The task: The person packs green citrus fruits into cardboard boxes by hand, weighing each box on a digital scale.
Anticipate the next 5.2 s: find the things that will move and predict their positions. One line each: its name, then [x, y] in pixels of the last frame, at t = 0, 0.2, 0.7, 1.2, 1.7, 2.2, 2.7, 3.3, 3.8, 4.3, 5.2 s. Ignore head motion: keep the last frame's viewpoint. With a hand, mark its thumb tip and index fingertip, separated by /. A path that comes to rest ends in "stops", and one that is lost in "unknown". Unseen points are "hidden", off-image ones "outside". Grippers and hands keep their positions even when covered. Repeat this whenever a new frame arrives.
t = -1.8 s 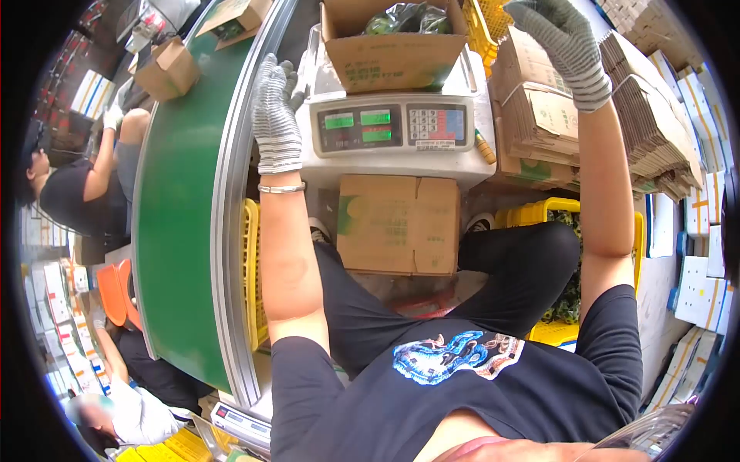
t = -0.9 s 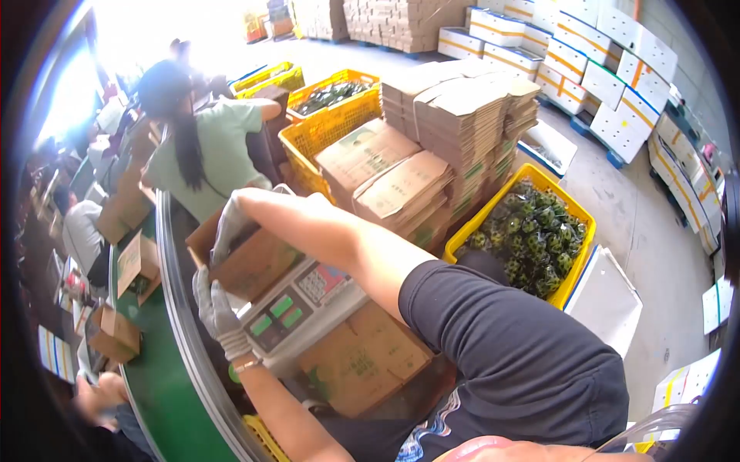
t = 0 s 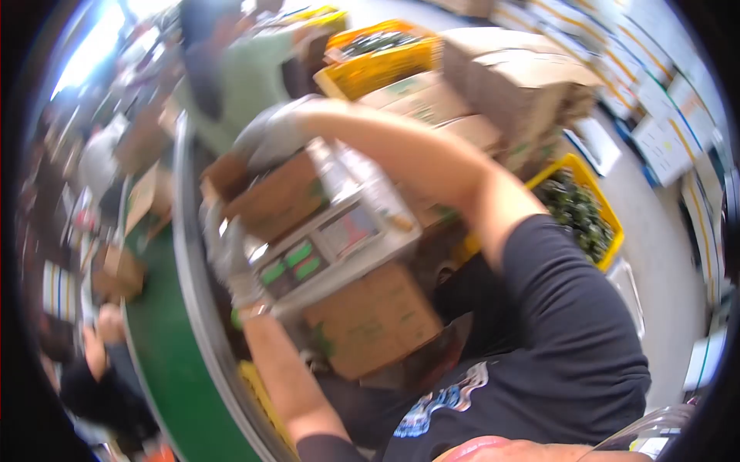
brown cardboard box with green print: [268, 191] [268, 191] [266, 182] [182, 301] [156, 378] stops
brown cardboard box with green print: [370, 320] [370, 320] [370, 320] [370, 320] [370, 320] [371, 320] [364, 313] [383, 321] [374, 333] [400, 332] [382, 331]
left hand: [236, 222]/[218, 205] [232, 217]/[206, 201] [216, 208]/[229, 212] [163, 332]/[135, 356] [163, 375]/[138, 401] [348, 341]/[324, 351] [339, 360]/[331, 348] [355, 357]/[354, 349] [356, 364]/[336, 345] [390, 360]/[381, 348] [354, 348]/[307, 341]
right hand: [260, 170]/[254, 166] [301, 144]/[293, 118] [315, 185]/[292, 134] [229, 320]/[204, 269] [300, 378]/[284, 364] [400, 315]/[403, 282] [404, 288]/[413, 253] [415, 280]/[420, 252] [412, 348]/[387, 294] [404, 308]/[406, 268] [421, 329]/[410, 315]

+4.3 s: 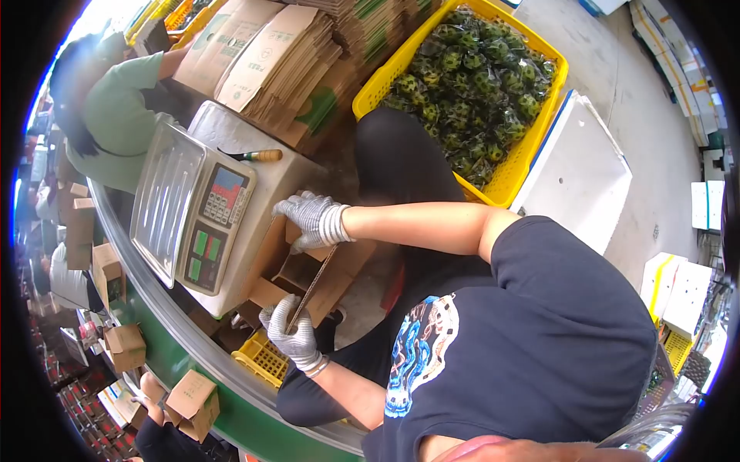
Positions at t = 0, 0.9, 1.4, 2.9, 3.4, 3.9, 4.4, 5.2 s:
brown cardboard box with green print: [310, 271] [282, 284] [281, 271] [458, 92] [453, 90] [402, 72] [435, 93] [426, 107]
green citrus fruits in plastic wrap: hidden hidden hidden [519, 95] [464, 93] [387, 98] stops
left hand: [301, 310]/[288, 302] [264, 314]/[235, 321] [276, 293]/[249, 295] [428, 89]/[428, 90] [413, 89]/[417, 90] [370, 90]/[380, 77] [388, 104]/[407, 88] [394, 120]/[404, 108]
right hand: [294, 249]/[280, 206] [311, 270]/[287, 262] [288, 253]/[272, 214] [521, 116]/[514, 79] [490, 68]/[477, 50] [468, 119]/[472, 102] [539, 80]/[538, 60] [519, 228]/[527, 207]

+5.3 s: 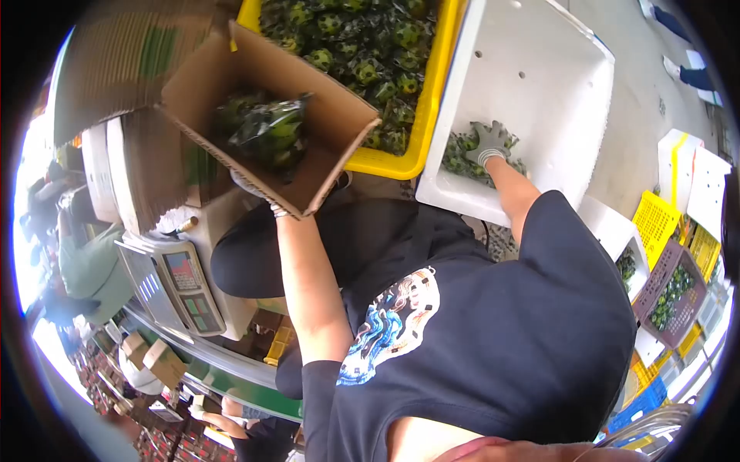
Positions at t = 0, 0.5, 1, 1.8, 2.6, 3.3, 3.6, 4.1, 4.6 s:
brown cardboard box with green print: [268, 119] [292, 109] [223, 153] [233, 310] [235, 319] [141, 343] stops
green citrus fruits in plastic wrap: [486, 141] [525, 49] [133, 350] stops
single wrapped green citrus fruit: hidden hidden hidden [457, 59] [200, 422] [146, 368] [146, 368] [146, 368] [188, 340]
left hand: [239, 161]/[252, 127] [235, 162]/[246, 128] [206, 214]/[205, 175] [246, 334]/[230, 310] [247, 340]/[236, 318] [156, 389]/[148, 385] [152, 370]/[149, 372] [171, 394]/[166, 384] [165, 383]/[159, 375]
right hand: [472, 154]/[480, 126] [480, 81]/[491, 38] [463, 67]/[471, 64] [464, 13]/outside [205, 395]/[185, 403] [152, 292]/[115, 289] [143, 295]/[108, 292] [114, 356]/[112, 357] [140, 344]/[135, 339]

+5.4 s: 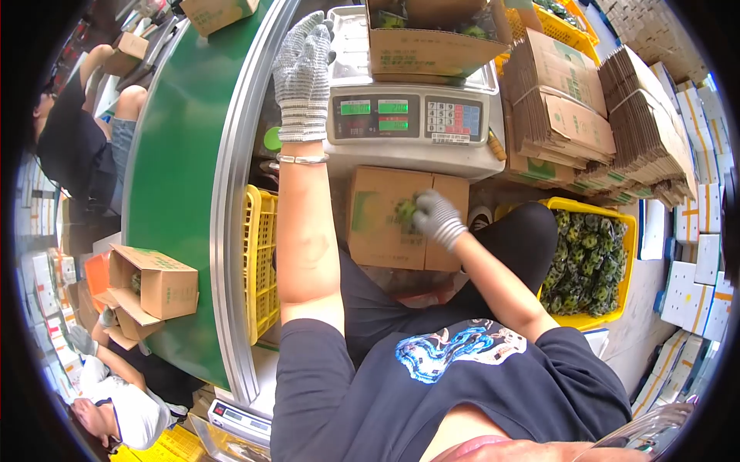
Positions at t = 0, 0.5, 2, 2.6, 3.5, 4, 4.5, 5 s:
brown cardboard box with green print: [435, 37] [435, 37] [421, 23] [190, 113] [165, 131] stops
brown cardboard box with green print: [407, 219] [407, 219] [407, 219] [407, 219] [410, 217] [409, 189] [418, 199] [419, 223]
single wrapped green citrus fruit: [407, 214] [407, 223] [407, 223] [407, 223] [466, 227] [497, 211] [497, 214] hidden
left hand: [318, 29]/[319, 18] [388, 23]/outside [368, 12]/[380, 8] [224, 112]/[165, 87] [379, 214]/[358, 206] [365, 220]/[359, 205] [399, 248]/[386, 215] [420, 269]/[424, 244]
right hand: [414, 211]/[416, 202] [478, 21]/[482, 18] [470, 59]/[489, 1] [239, 150]/[246, 95] [459, 212]/[468, 201] [492, 208]/[497, 178] [493, 187]/[490, 177] [464, 230]/[484, 192]

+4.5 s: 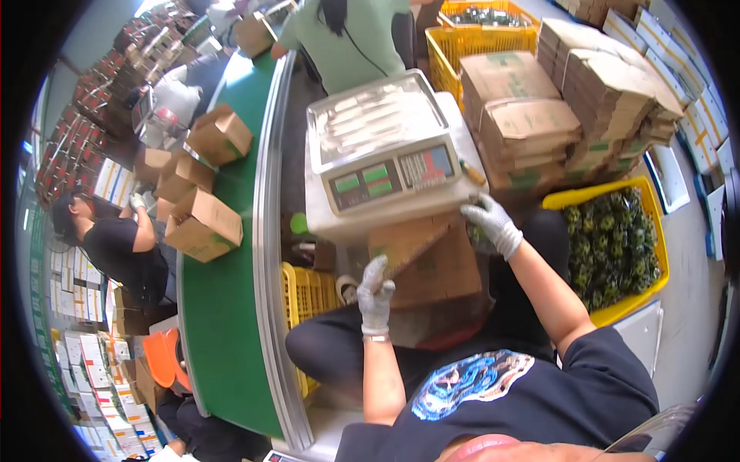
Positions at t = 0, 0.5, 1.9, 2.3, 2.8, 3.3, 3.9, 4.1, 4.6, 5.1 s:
brown cardboard box with green print: [416, 243] [422, 262] [412, 269] [415, 265] [423, 260] [394, 225] [589, 269] [584, 269] [583, 290] [583, 268]
single wrapped green citrus fruit: [478, 231] hidden hidden hidden hidden [649, 328] hidden hidden hidden hidden
green citrus fruits in plastic wrap: hidden hidden hidden hidden hidden hidden [553, 354] [541, 358] [640, 309] hidden
left hand: [395, 282]/[382, 259] [420, 297]/[415, 273] [387, 271]/[338, 264] [397, 262]/[372, 250] [424, 259]/[425, 235] [416, 258]/[396, 222] [612, 259]/[605, 258] [604, 257]/[598, 257] [604, 267]/[598, 267] [596, 253]/[593, 253]
right hand: [462, 209]/[463, 202] [447, 253]/[458, 216] [456, 263]/[430, 242] [452, 285]/[431, 262] [443, 284]/[437, 270] [655, 322]/[653, 308] [545, 358]/[557, 343] [542, 354]/[550, 343] [630, 327]/[647, 315] [545, 362]/[553, 343]

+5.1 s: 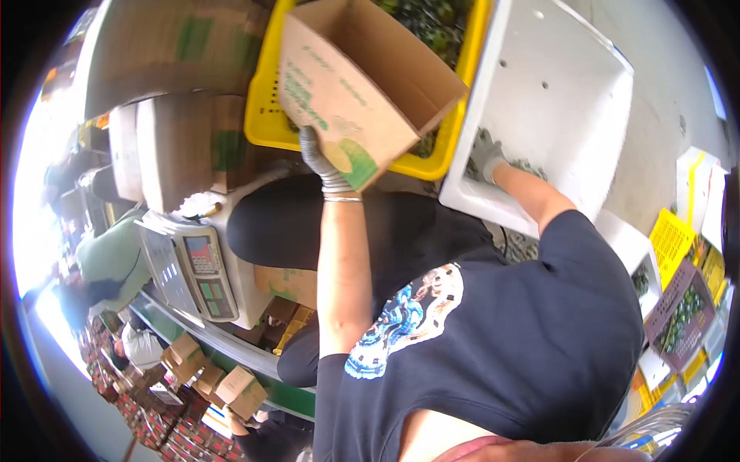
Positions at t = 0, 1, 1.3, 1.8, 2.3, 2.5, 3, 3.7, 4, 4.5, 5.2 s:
brown cardboard box with green print: [364, 92] [360, 93] [350, 96] [356, 98] [346, 97] [342, 96] [357, 81] [300, 98] [299, 107] [308, 98] [275, 121]
green citrus fruits in plastic wrap: hidden [514, 172] [511, 168] [506, 163] [508, 154] [513, 145] [583, 55] [335, 78] stops
green citrus fruits in plastic wrap: hidden hidden hidden hidden hidden hidden [510, 165] [510, 165] [510, 165] [479, 159] [150, 385]
left hand: [304, 128]/[324, 102] [303, 133]/[329, 103] [303, 138]/[329, 107] [304, 134]/[331, 103] [299, 135]/[320, 103] [301, 131]/[320, 101] [313, 120]/[332, 97] [267, 167]/[284, 121] [274, 175]/[292, 131] [280, 164]/[301, 120] [249, 196]/[267, 128]
right hand: [478, 166]/[463, 142] [469, 131]/[463, 116] [462, 161]/[461, 146] [492, 179]/[503, 153] [499, 163]/[504, 148] [506, 156]/[508, 146] [599, 49]/[563, 29] [534, 97]/[541, 84] [498, 164]/[515, 146] [463, 141]/[479, 127] [311, 245]/outside

